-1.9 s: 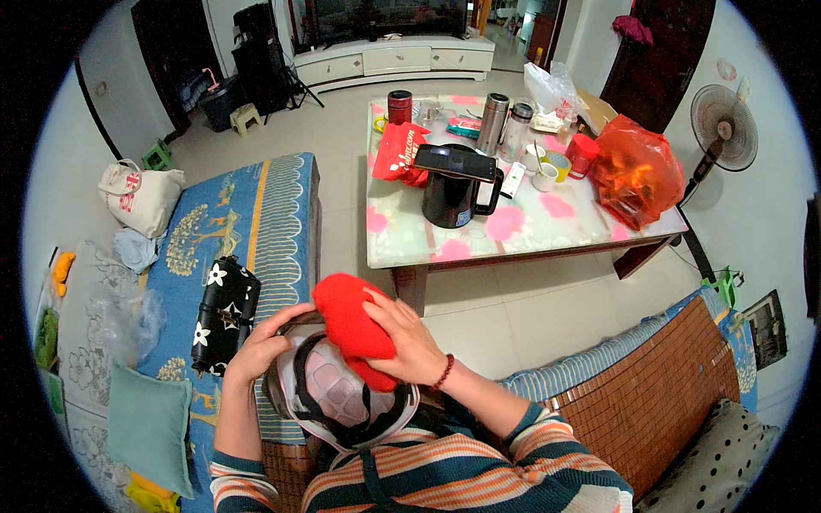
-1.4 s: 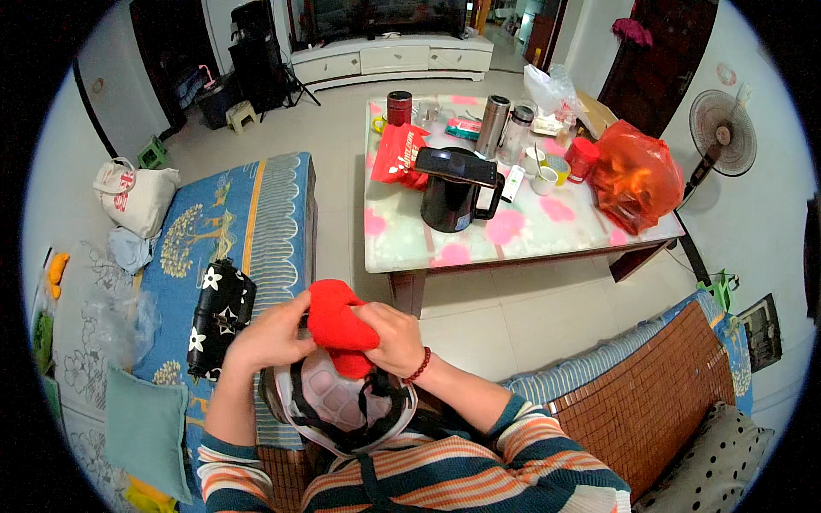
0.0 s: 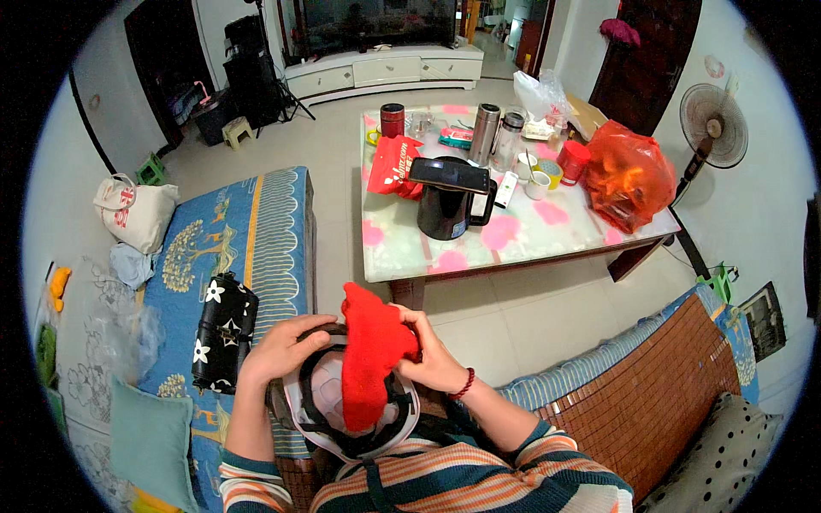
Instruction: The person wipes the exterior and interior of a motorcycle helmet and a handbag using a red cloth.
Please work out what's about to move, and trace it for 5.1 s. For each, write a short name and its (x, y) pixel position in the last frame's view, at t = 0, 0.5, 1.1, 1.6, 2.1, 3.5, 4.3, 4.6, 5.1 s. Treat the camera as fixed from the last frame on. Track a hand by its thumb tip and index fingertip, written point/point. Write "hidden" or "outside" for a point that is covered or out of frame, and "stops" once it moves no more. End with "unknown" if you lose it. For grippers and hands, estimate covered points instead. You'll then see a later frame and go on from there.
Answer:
red cloth: (372, 349) (339, 323) (364, 353) (314, 315) (304, 327) (120, 321) (320, 340) (298, 358) (287, 354)
left hand: (330, 338)/(331, 320) (333, 350)/(328, 324) (339, 355)/(338, 325) (311, 340)/(312, 307) (259, 302)/(268, 283) (55, 311)/(55, 281) (290, 341)/(290, 328) (273, 376)/(270, 351) (275, 378)/(263, 352)
right hand: (388, 363)/(391, 323) (335, 349)/(337, 295) (385, 369)/(383, 333) (330, 383)/(314, 316) (329, 363)/(335, 300) (374, 334)/(363, 317) (371, 340)/(361, 323) stops

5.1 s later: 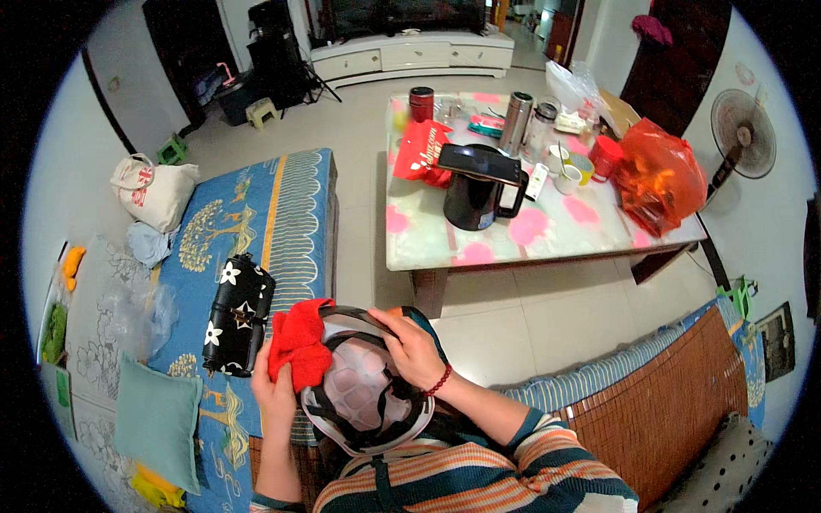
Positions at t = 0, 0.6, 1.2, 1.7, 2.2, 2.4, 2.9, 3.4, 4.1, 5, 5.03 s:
red cloth: (300, 341) (244, 302) (350, 335) (348, 340) (319, 333) (324, 331) (330, 331) (355, 353) stops
left hand: (285, 365)/(275, 338) (194, 281)/(203, 263) (336, 356)/(339, 341) (350, 372)/(345, 354) (275, 324)/(284, 313) (275, 325)/(292, 319) (290, 321)/(291, 319) (321, 358)/(317, 345) (314, 309)/(305, 304) (337, 320)/(333, 306) (336, 320)/(332, 306)
right hand: (388, 336)/(375, 310) (377, 338)/(375, 309) (374, 342)/(374, 309) (348, 326)/(334, 284) (326, 326)/(318, 308) (327, 320)/(329, 310) (342, 301)/(337, 299) (334, 342)/(298, 280) (323, 321)/(329, 309) (349, 327)/(344, 289) (348, 327)/(340, 294)

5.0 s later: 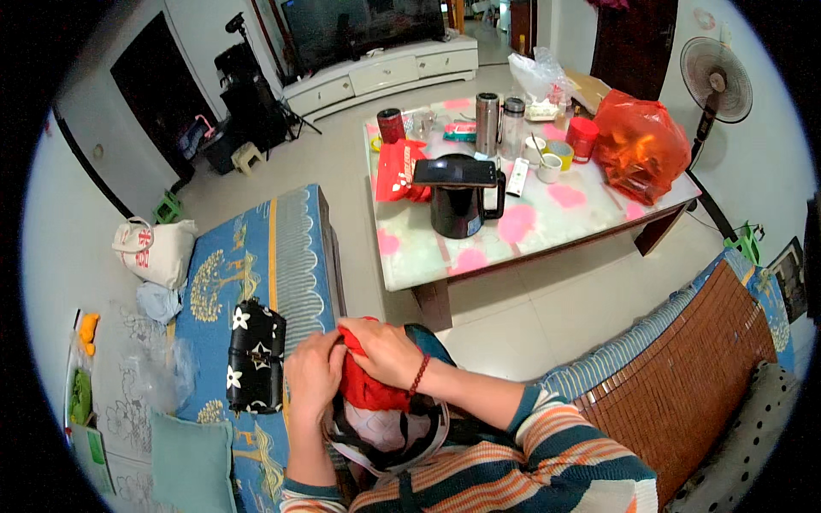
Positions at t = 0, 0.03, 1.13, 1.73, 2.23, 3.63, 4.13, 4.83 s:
red cloth: (367, 374) (368, 376) (305, 192) (336, 369) (338, 357) (335, 358) (341, 362) (325, 391)
left hand: (344, 348)/(338, 335) (343, 348)/(338, 335) (347, 351)/(333, 333) (340, 367)/(332, 345) (311, 372)/(306, 349) (328, 358)/(314, 323) (319, 366)/(318, 346) (314, 412)/(301, 394)
right hand: (357, 353)/(346, 318) (356, 353)/(343, 323) (258, 249)/(245, 202) (346, 365)/(316, 329) (350, 337)/(345, 328) (361, 352)/(352, 314) (386, 348)/(360, 329) (393, 344)/(369, 325)

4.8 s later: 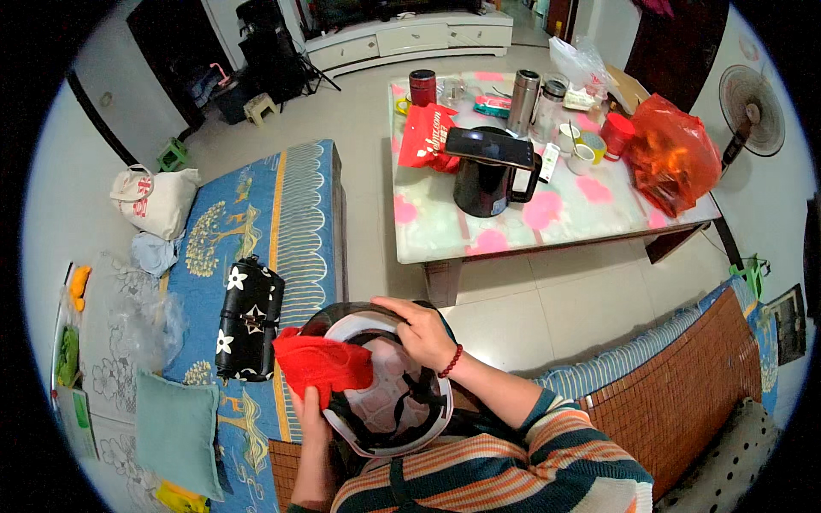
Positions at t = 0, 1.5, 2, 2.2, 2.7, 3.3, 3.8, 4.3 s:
red cloth: (321, 363) (388, 351) (331, 329) (337, 335) (337, 332) (512, 279) (405, 288) (449, 309)
left hand: (307, 386)/(295, 364) (363, 394)/(359, 368) (330, 375)/(286, 350) (337, 376)/(313, 349) (328, 372)/(318, 336) (331, 374)/(313, 333) (325, 385)/(310, 351) (328, 374)/(310, 344)
right hand: (402, 323)/(378, 299) (413, 382)/(393, 359) (360, 365)/(343, 322) (361, 363)/(353, 306) (353, 349)/(343, 329) (529, 286)/(531, 263) (397, 293)/(384, 279) (448, 315)/(431, 305)

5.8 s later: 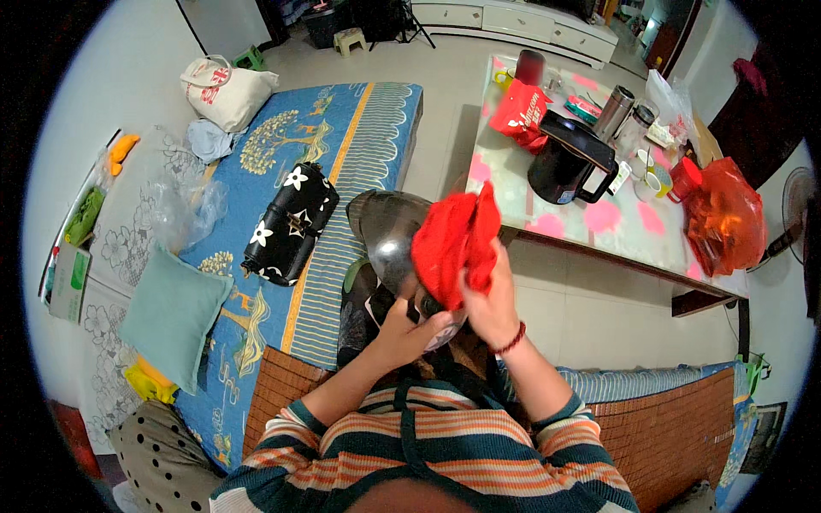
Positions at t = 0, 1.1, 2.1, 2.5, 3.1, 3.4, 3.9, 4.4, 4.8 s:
red cloth: (457, 244) (475, 241) (394, 256) (483, 261) (507, 239) (521, 267) (510, 284) (505, 269) (499, 249)
pink motorcycle helmet with visor: (404, 259) (416, 306) (426, 321) (414, 310) (436, 319) (435, 316) (423, 332) (423, 316) (420, 292)
left hand: (450, 325)/(430, 269) (360, 323)/(378, 287) (393, 328)/(401, 293) (362, 316)/(376, 297) (370, 322)/(397, 296) (376, 303)/(394, 287) (370, 286)/(380, 295) (363, 260)/(385, 271) (360, 250)/(376, 254)
right hand: (458, 279)/(465, 242) (477, 244)/(471, 238) (414, 265)/(410, 237) (486, 267)/(475, 263) (524, 263)/(504, 232) (519, 283)/(508, 248) (494, 301)/(500, 261) (492, 265)/(488, 247) (502, 224)/(494, 223)

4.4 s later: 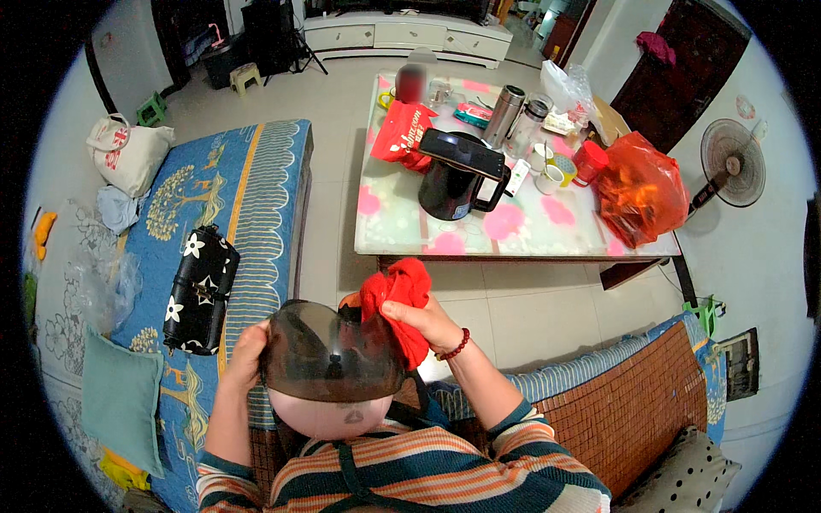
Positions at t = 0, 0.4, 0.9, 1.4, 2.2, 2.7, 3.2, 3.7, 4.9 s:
red cloth: (400, 305) (395, 282) (360, 287) (316, 329) (368, 289) (387, 296) (324, 348) (382, 318) (344, 337)
pink motorcycle helmet with visor: (332, 368) (327, 343) (316, 339) (316, 348) (305, 323) (309, 321) (305, 320) (313, 354) hidden
left hand: (261, 327)/(288, 330) (259, 314)/(277, 313) (243, 306)/(269, 310) (261, 322)/(267, 308) (225, 309)/(257, 297) (234, 326)/(274, 310) (263, 339)/(287, 315) (260, 334)/(293, 321) unknown
right hand: (385, 306)/(380, 286) (391, 257)/(385, 256) (352, 329)/(358, 304) (320, 380)/(311, 344) (367, 304)/(366, 287) (383, 303)/(379, 297) (324, 400)/(293, 376) (368, 347)/(372, 328) (334, 382)/(320, 340)

